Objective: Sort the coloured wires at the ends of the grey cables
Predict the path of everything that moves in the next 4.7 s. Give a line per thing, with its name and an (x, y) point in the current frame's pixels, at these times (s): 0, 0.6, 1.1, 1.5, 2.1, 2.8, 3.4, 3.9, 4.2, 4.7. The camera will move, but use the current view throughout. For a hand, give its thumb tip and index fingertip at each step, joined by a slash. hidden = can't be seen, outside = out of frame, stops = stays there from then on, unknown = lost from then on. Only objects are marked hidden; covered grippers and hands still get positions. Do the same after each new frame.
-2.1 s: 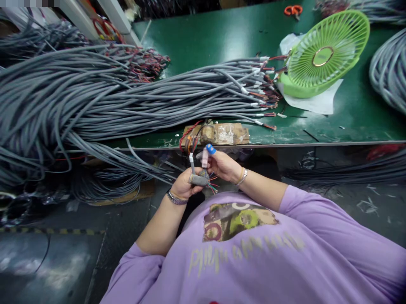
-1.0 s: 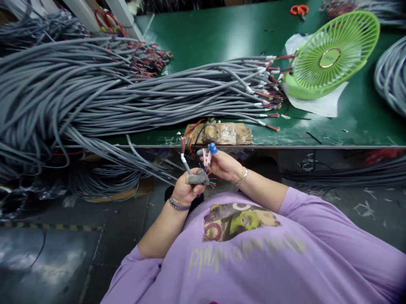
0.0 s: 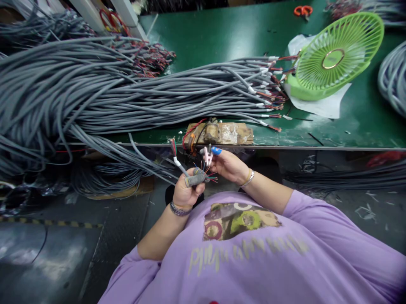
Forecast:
grey cables with coloured wire ends: (187, 176) (190, 176) (187, 181) (186, 180) (187, 179) (185, 183) (186, 182) (189, 180) (187, 186) (188, 185)
right hand: (211, 147)/(205, 153) (211, 140)/(204, 153) (212, 142)/(203, 153) (210, 148)/(205, 155) (210, 140)/(204, 153) (212, 145)/(204, 153) (214, 146)/(209, 159) (211, 140)/(205, 153) (214, 141)/(203, 154) (212, 164)/(211, 170)

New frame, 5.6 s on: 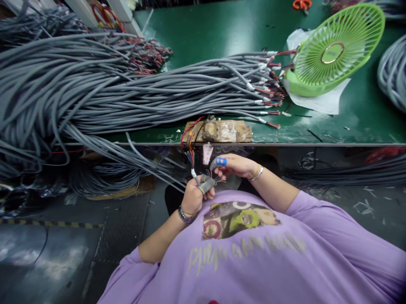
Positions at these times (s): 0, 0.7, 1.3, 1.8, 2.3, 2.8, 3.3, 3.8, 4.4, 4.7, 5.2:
grey cables with coloured wire ends: (197, 182) (185, 181) (187, 185) (205, 183) (194, 179) (191, 182) (194, 184) (187, 184) stops
left hand: (213, 179)/(211, 188) (199, 172)/(200, 177) (203, 177)/(204, 181) (221, 186)/(216, 199) (208, 174)/(211, 182) (207, 177)/(210, 184) (209, 178)/(210, 187) (201, 175)/(204, 181) (199, 175)/(202, 180) (197, 175)/(200, 179) (201, 175)/(203, 182)
right hand: (215, 161)/(215, 167) (208, 141)/(203, 154) (211, 146)/(204, 162) (206, 181)/(209, 180) (210, 175)/(213, 173) (206, 168)/(209, 172) (200, 175)/(206, 175) (203, 172)/(207, 172) (201, 172)/(205, 171) (203, 170)/(208, 171) (199, 171)/(203, 171)

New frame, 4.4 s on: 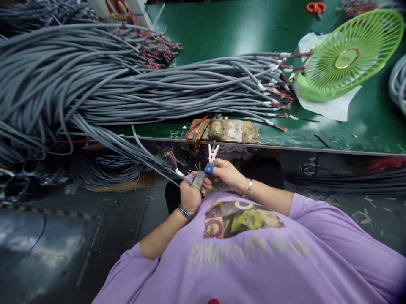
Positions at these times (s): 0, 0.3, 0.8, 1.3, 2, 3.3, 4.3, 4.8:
grey cables with coloured wire ends: (189, 182) (187, 181) (191, 181) (186, 182) (195, 175) stops
left hand: (203, 172)/(205, 178) (201, 172)/(204, 177) (205, 173)/(206, 180) (204, 174)/(209, 180) (214, 171)/(216, 179) (212, 170)/(215, 175) stops
right hand: (205, 170)/(209, 169) (208, 168)/(212, 170) (203, 169)/(207, 169) (222, 145)/(215, 157) (218, 138)/(208, 151) (214, 139)/(209, 150) stops

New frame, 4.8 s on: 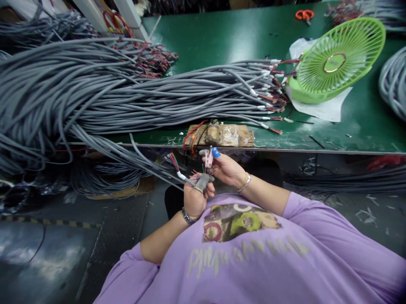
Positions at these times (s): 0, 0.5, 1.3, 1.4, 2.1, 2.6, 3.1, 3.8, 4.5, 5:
left hand: (207, 175)/(210, 180) (206, 178)/(209, 183) (205, 173)/(209, 179) (206, 174)/(209, 179) (207, 173)/(211, 180) (206, 177)/(209, 182) (202, 174)/(207, 179) (204, 175)/(208, 180) (205, 180)/(208, 187) (208, 182)/(213, 191)
right hand: (210, 146)/(205, 155) (212, 146)/(206, 156) (210, 149)/(205, 157) (210, 148)/(205, 157) (210, 150)/(207, 154) (214, 147)/(206, 155) (212, 149)/(206, 156) (212, 143)/(205, 155) (210, 174)/(213, 174) (209, 167)/(215, 170)

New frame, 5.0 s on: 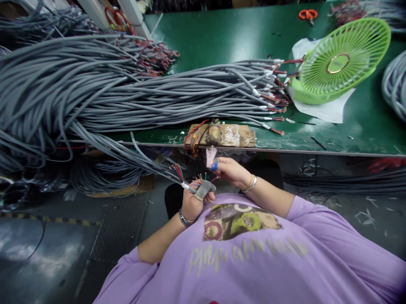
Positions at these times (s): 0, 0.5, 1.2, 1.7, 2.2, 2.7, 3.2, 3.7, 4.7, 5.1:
grey cables with coloured wire ends: (193, 190) (192, 180) (192, 186) (196, 189) (191, 183) (191, 185) (192, 187) (189, 186) (196, 183) (199, 184)
left hand: (208, 182)/(213, 191) (209, 173)/(216, 180) (208, 177)/(213, 183) (210, 181)/(213, 191) (204, 177)/(212, 185) (205, 177)/(208, 180) (207, 177)/(211, 185) (203, 176)/(209, 186) (209, 176)/(208, 181) (207, 178)/(207, 180)
right hand: (210, 167)/(216, 170) (214, 147)/(209, 162) (222, 156)/(213, 168) (208, 175)/(211, 177) (206, 173)/(209, 173) (216, 150)/(209, 164) (209, 173)/(211, 175) (208, 174)/(210, 175) (217, 144)/(210, 161) (216, 139)/(208, 155)

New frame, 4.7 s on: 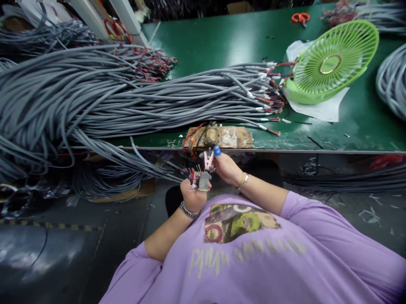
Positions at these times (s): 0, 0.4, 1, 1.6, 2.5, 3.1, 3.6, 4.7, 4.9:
left hand: (208, 178)/(207, 183) (206, 180)/(206, 182) (202, 178)/(197, 180) (206, 180)/(203, 179) (201, 178)/(205, 179) (208, 187)/(208, 191) (208, 182)/(212, 191) (212, 187)/(212, 193) (207, 183)/(210, 189)
right hand: (214, 146)/(209, 163) (213, 142)/(206, 158) (209, 148)/(205, 158) (209, 147)/(206, 156) (211, 171)/(212, 173) (204, 181)/(207, 183) (204, 178)/(210, 179) (203, 183)/(207, 182) (203, 181)/(206, 180)

